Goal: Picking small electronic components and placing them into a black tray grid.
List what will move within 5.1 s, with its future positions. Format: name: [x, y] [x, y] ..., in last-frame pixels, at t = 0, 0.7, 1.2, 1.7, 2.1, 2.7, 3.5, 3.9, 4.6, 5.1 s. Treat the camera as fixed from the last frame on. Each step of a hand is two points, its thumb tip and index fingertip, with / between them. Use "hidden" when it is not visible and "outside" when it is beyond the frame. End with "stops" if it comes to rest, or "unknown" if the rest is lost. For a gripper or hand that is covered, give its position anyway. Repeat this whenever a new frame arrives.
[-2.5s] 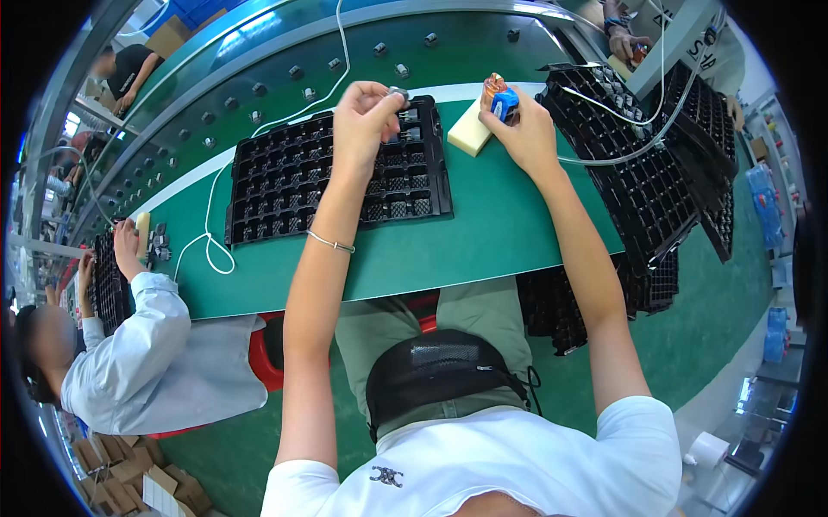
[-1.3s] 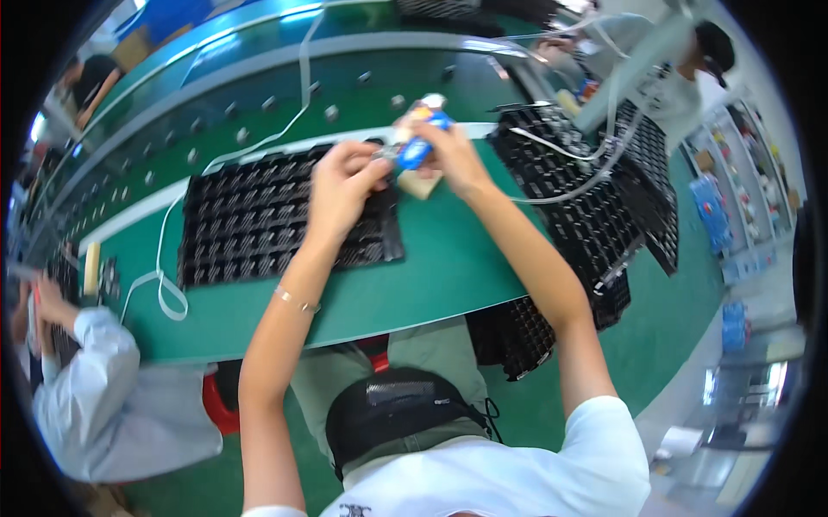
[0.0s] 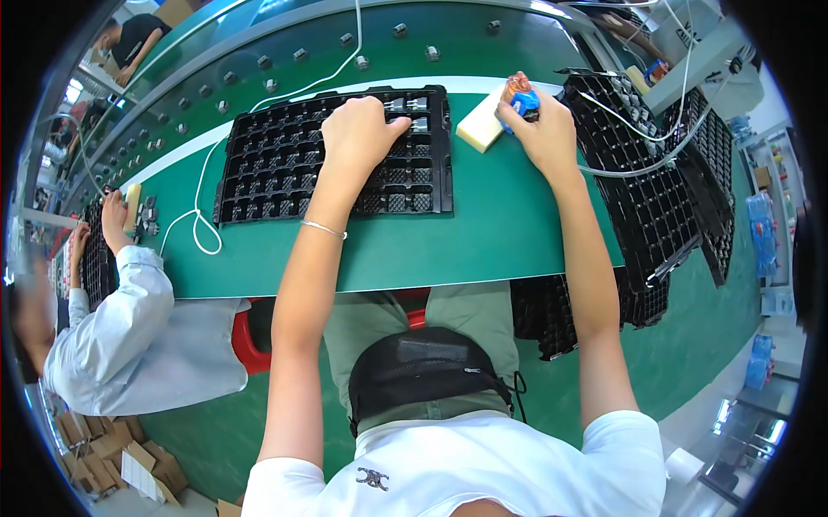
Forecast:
blue and copper handheld tester: [521, 100] [520, 94] [480, 38] [486, 78] [498, 113] [514, 112] [499, 114] [521, 97] [520, 95] [516, 92]
small grey electronic component: hidden [423, 91] [429, 103] [447, 104] [469, 116] [464, 119] [478, 117] [491, 101] hidden hidden
left hand: [404, 125]/[372, 128] [434, 95]/[424, 99] [424, 96]/[427, 109] [449, 109]/[439, 105] [473, 126]/[465, 120] [467, 120]/[457, 120] [476, 122]/[464, 122] [430, 91]/[409, 94] [417, 99]/[380, 101] [444, 80]/[428, 73]
right hand: [502, 106]/[519, 99] [499, 102]/[514, 90] [468, 48]/[477, 42] [479, 64]/[470, 68] [494, 96]/[478, 99] [515, 93]/[497, 97] [500, 99]/[477, 109] [514, 90]/[508, 89] [502, 102]/[517, 90] [498, 99]/[515, 89]

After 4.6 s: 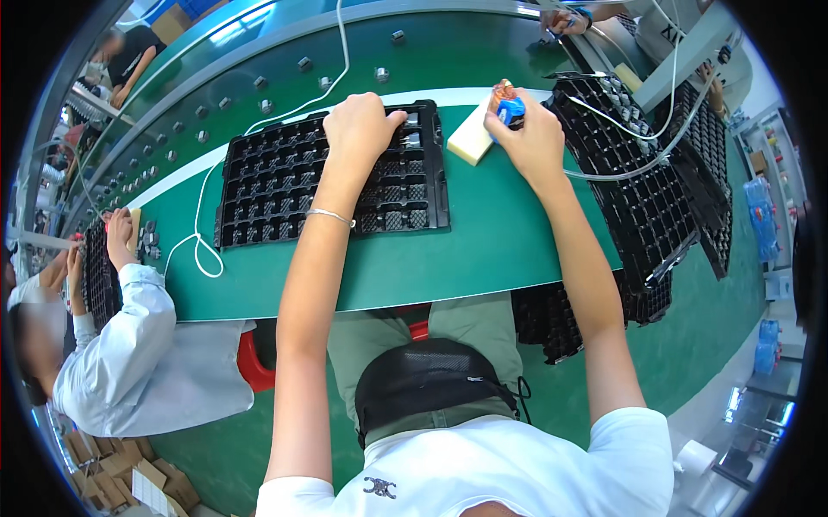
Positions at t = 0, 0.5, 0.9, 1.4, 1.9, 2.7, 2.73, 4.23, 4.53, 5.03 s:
small grey electronic component: hidden [421, 92] [423, 118] [426, 120] [430, 123] [431, 122] [431, 120] [433, 122] [433, 122] [430, 110]
left hand: [406, 117]/[370, 121] [430, 99]/[414, 92] [421, 103]/[419, 110] [425, 107]/[424, 113] [428, 106]/[427, 116] [428, 108]/[428, 115] stops
right hand: [491, 115]/[505, 100] [487, 112]/[503, 100] [491, 109]/[505, 99] [486, 116]/[502, 103] [484, 121]/[508, 117] [481, 122]/[509, 124] [481, 119]/[508, 120] [494, 122]/[514, 115] [494, 125]/[512, 118] [488, 112]/[506, 98]

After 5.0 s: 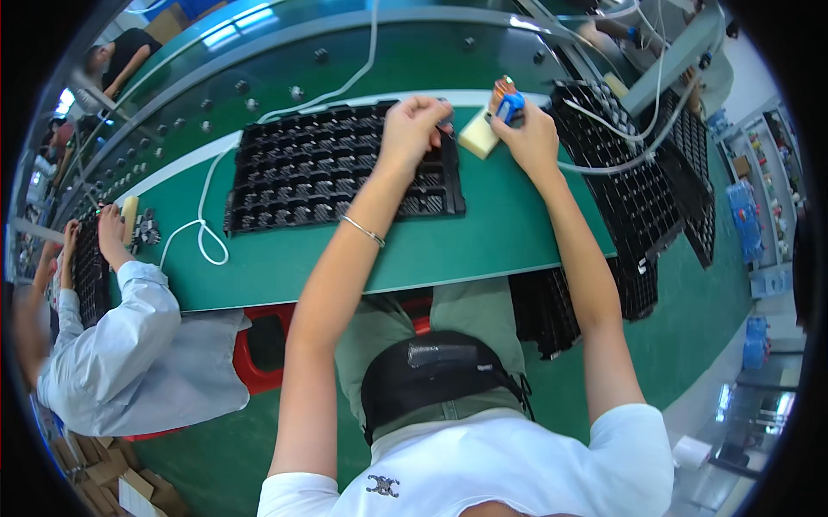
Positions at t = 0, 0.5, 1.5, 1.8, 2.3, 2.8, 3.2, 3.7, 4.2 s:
blue and copper handheld tester: [507, 102] [478, 54] [513, 126] [507, 128] [509, 123] [524, 120] [518, 115] stops
small grey electronic component: [445, 114] [452, 113] [483, 134] [481, 136] [486, 129] hidden hidden hidden hidden
left hand: [446, 106]/[445, 114] [459, 115]/[455, 120] [488, 144]/[479, 130] [487, 145]/[472, 133] [491, 142]/[478, 135] [255, 264]/[269, 244] unknown
right hand: [494, 119]/[509, 107] [468, 64]/[474, 54] [509, 116]/[496, 112] [503, 121]/[488, 117] [513, 116]/[493, 116] [509, 121]/[521, 102] [502, 119]/[514, 102] [500, 118]/[511, 100] [506, 122]/[516, 101]

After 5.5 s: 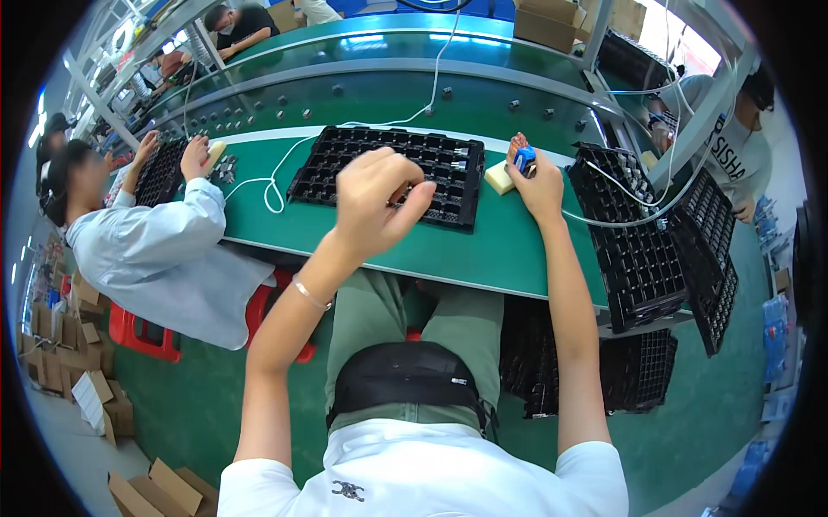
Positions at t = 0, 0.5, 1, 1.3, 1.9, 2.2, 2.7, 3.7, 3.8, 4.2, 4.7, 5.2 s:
blue and copper handheld tester: [523, 156] [527, 159] [529, 160] [533, 160] [534, 161] [538, 160] [533, 162] [537, 156] [535, 155] [539, 155] [664, 207] [671, 226]
left hand: [430, 182]/[415, 183] [474, 164]/[446, 163] [465, 148]/[452, 147] [457, 134]/[453, 141] [459, 132]/[454, 142] [460, 133]/[454, 143] [461, 134]/[457, 143] [462, 135]/[458, 143] [460, 134]/[457, 143] [461, 135]/[458, 143] [456, 133]/[455, 142] [462, 137]/[461, 149]
right hand: [511, 164]/[526, 160] [516, 167]/[530, 155] [517, 169]/[532, 157] [520, 168]/[534, 159] [520, 169]/[532, 159] [523, 169]/[535, 160] [516, 170]/[530, 161] [521, 164]/[537, 161] [520, 164]/[537, 160] [524, 162]/[541, 156] [651, 190]/[664, 189] [663, 221]/[675, 218]

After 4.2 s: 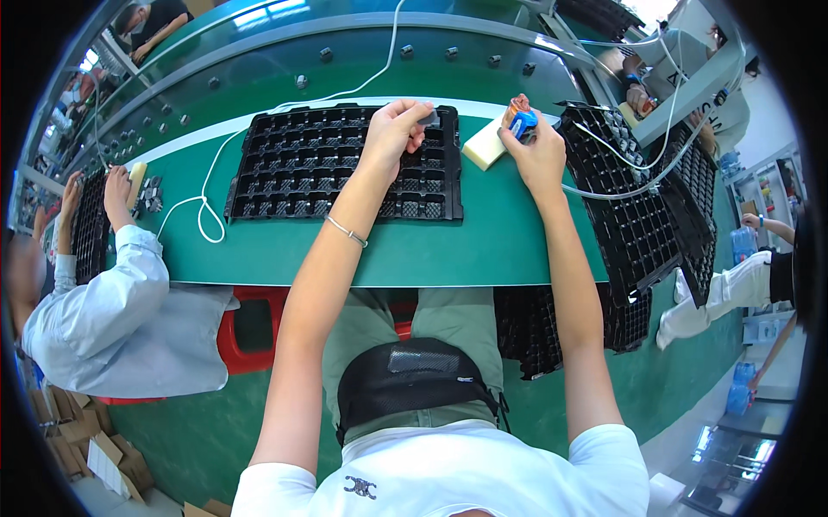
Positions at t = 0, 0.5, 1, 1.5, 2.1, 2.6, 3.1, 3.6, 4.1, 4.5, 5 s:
blue and copper handheld tester: [521, 119] [667, 182] [660, 187] [688, 201] [492, 116] [494, 125] [499, 130] [505, 129] [500, 129] [492, 134] [501, 130]
small grey electronic component: [428, 116] [422, 115] [429, 119] [462, 120] [459, 117] [465, 128] [469, 134] [471, 133] [470, 131] [462, 133] [473, 131]
left hand: [429, 104]/[426, 114] [423, 102]/[422, 113] [432, 106]/[431, 121] [457, 117]/[456, 110] [457, 125]/[455, 115] [463, 135]/[459, 126] [475, 143]/[469, 132] [474, 140]/[470, 134] [471, 136]/[464, 127] [470, 136]/[464, 131] [467, 133]/[470, 126]
right hand: [505, 128]/[522, 119] [655, 165]/[666, 162] [652, 183]/[663, 178] [680, 186]/[686, 190] [481, 108]/[479, 114] [494, 116]/[484, 125] [501, 119]/[485, 127] [509, 119]/[486, 118] [503, 119]/[484, 120] [495, 125]/[477, 130] [507, 119]/[490, 124]

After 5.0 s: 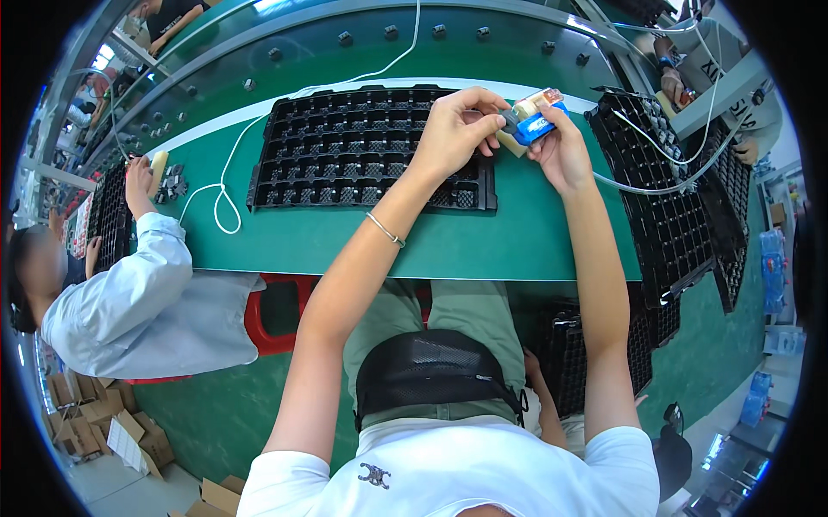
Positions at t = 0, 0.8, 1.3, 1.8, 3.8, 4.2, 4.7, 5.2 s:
blue and copper handheld tester: [538, 116] [534, 124] [535, 125] [539, 116] [574, 108] [548, 105] stops
left hand: [502, 120]/[506, 112] [503, 121]/[507, 114] [509, 120]/[508, 116] [496, 108]/[488, 93] [480, 97]/[474, 98] stops
right hand: [544, 105]/[527, 110] [539, 107]/[522, 110] [539, 110]/[521, 113] [551, 105]/[531, 103] [566, 101]/[565, 109] [530, 115]/[553, 121] stops

